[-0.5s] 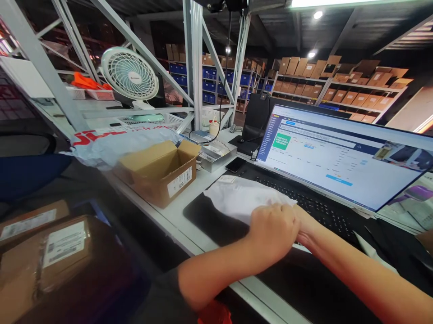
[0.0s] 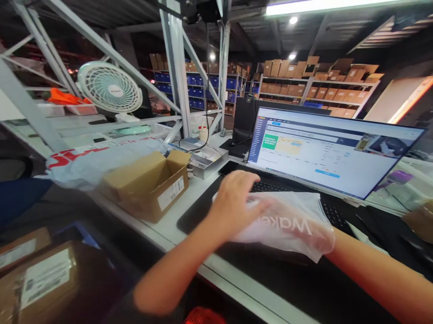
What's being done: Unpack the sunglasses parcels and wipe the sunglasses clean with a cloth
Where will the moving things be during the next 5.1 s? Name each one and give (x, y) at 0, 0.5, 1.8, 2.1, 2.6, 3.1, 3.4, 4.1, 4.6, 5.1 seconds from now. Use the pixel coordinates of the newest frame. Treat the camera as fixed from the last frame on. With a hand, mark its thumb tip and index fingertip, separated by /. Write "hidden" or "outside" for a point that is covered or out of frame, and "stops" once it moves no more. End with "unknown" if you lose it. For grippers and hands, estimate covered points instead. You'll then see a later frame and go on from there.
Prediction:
frosted plastic zip bag: (281, 221) (275, 227) (274, 218) (224, 199) (207, 198) (212, 205) stops
silver printed box sleeve: (295, 235) (295, 235) (295, 235) (295, 235) (282, 223) (301, 228) (314, 231) (311, 233) (313, 226) (301, 226)
silver inner box tray: hidden hidden hidden hidden hidden hidden (323, 234) (334, 247) (352, 245) (350, 250)
left hand: (269, 200)/(260, 183) (242, 243)/(242, 221) (238, 175)/(241, 182) (202, 154)/(203, 158) (231, 197)/(224, 185) (261, 238)/(256, 189) (278, 250)/(283, 204) (286, 244)/(299, 212) (285, 238)/(298, 208) (270, 234)/(287, 207)

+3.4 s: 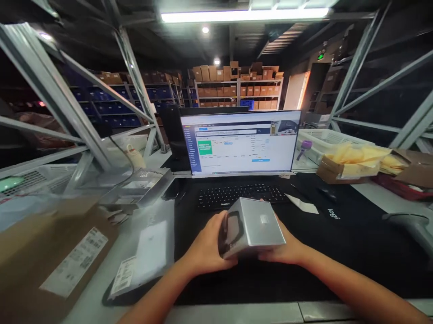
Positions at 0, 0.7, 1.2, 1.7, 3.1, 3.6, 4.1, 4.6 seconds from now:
silver printed box sleeve: (250, 229) (255, 228) (255, 220) (247, 225) (176, 230) (181, 216) (182, 217) (188, 214)
silver inner box tray: (262, 224) (276, 229) (290, 217) (291, 221) (269, 217) (282, 241) (266, 272) (249, 267)
left hand: (232, 262)/(227, 210) (240, 250)/(244, 210) (238, 243)/(244, 206) (224, 248)/(234, 210) (176, 238)/(150, 215) (190, 223)/(167, 217) (184, 218)/(165, 210) (199, 212)/(184, 217)
right hand: (261, 257)/(265, 200) (274, 225)/(278, 238) (296, 218)/(305, 226) (307, 217)/(314, 227) (287, 231)/(284, 199) (306, 254)/(302, 250) outside (303, 301)/(283, 306)

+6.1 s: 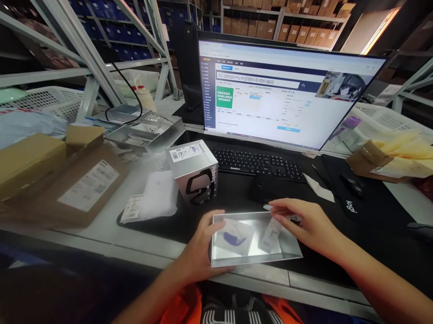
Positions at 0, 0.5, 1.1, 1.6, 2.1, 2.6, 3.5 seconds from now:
silver inner box tray: (254, 238) (259, 250) (237, 237) (221, 231) (272, 190) (279, 186) (279, 183)
white paper cards: (247, 237) (246, 240) (232, 236) (222, 231) (261, 197) hidden hidden
black zippered sunglasses case: (269, 190) (269, 190) (269, 190) (281, 189) (366, 165) (327, 180) (267, 207)
left hand: (231, 267)/(225, 223) (232, 264)/(232, 239) (212, 253)/(206, 237) (201, 244)/(192, 233) (251, 203)/(243, 188) (256, 198)/(257, 181) (258, 227)/(254, 179)
right hand: (278, 218)/(270, 207) (283, 230)/(274, 229) (301, 205)/(301, 204) (291, 202)/(296, 176) (380, 182)/(357, 169) (352, 199)/(341, 173) (283, 205)/(280, 193)

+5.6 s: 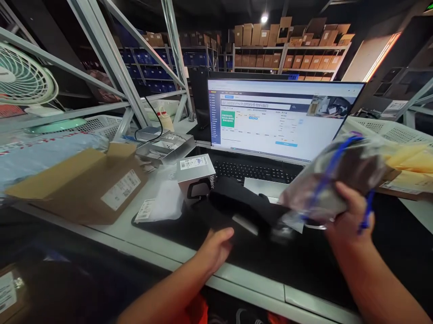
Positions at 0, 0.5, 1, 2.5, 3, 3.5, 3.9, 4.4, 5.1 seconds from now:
black zippered sunglasses case: (240, 216) (243, 245) (238, 245) hidden hidden hidden hidden hidden hidden
grey pouch with blue drawstring: (332, 182) (293, 188) (330, 203) hidden (340, 270) (356, 238) (336, 216) (342, 212) (332, 216)
clear eyeglass insert frame: (288, 229) (323, 181) (368, 187) (247, 205) (247, 188) (251, 196) (273, 242) (267, 222) (266, 225)
left hand: (233, 227)/(231, 216) (232, 230)/(239, 232) (240, 232)/(253, 220) (245, 224)/(241, 224) (238, 208)/(237, 211) (236, 210)/(235, 217) (245, 244)/(241, 245) (248, 228)/(246, 232) (250, 253)/(251, 233)
right hand: (329, 182)/(322, 173) (293, 184)/(297, 174) (330, 201)/(329, 180) unknown

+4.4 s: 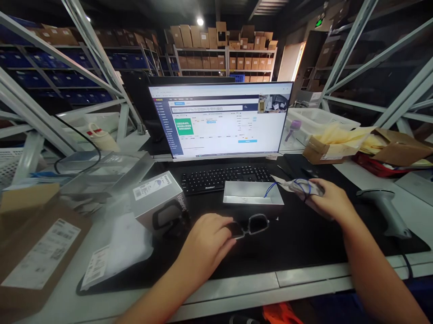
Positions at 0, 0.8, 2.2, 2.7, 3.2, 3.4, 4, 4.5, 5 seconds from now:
grey pouch with blue drawstring: (302, 190) (296, 195) hidden hidden (242, 191) (235, 185) (221, 186) (223, 187) (240, 174)
clear eyeglass insert frame: (246, 227) (236, 235) stops
left hand: (231, 238)/(230, 242) (240, 259)/(235, 240) unknown
right hand: (310, 193)/(309, 182) (301, 202)/(301, 188) unknown

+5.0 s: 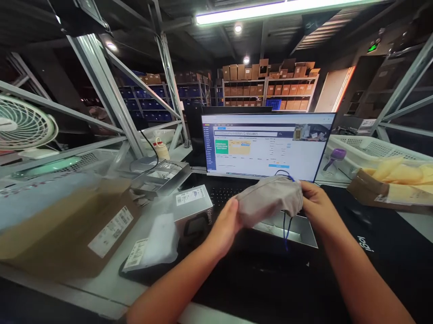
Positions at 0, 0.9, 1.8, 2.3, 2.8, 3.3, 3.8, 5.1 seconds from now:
grey pouch with blue drawstring: (269, 200) (246, 235) (241, 236) stops
curved tinted sunglasses lens: hidden (281, 196) (274, 179) (255, 156) (253, 155) (260, 166) (277, 202) (269, 207)
translucent white protective strip: hidden hidden (264, 209) (269, 212) (275, 208) (275, 208) hidden hidden
left hand: (235, 198)/(244, 194) (239, 250)/(234, 219) (261, 201)/(255, 201) (242, 182)/(237, 183) (238, 179)/(234, 181) (242, 179)/(247, 189) (265, 222)/(260, 182) (254, 212)/(262, 199)
right hand: (284, 196)/(280, 192) (300, 182)/(294, 182) (293, 193)/(298, 193) (288, 209)/(288, 211) (306, 230)/(307, 229) (279, 211)/(273, 205) (318, 192)/(300, 194) (323, 197)/(326, 199)

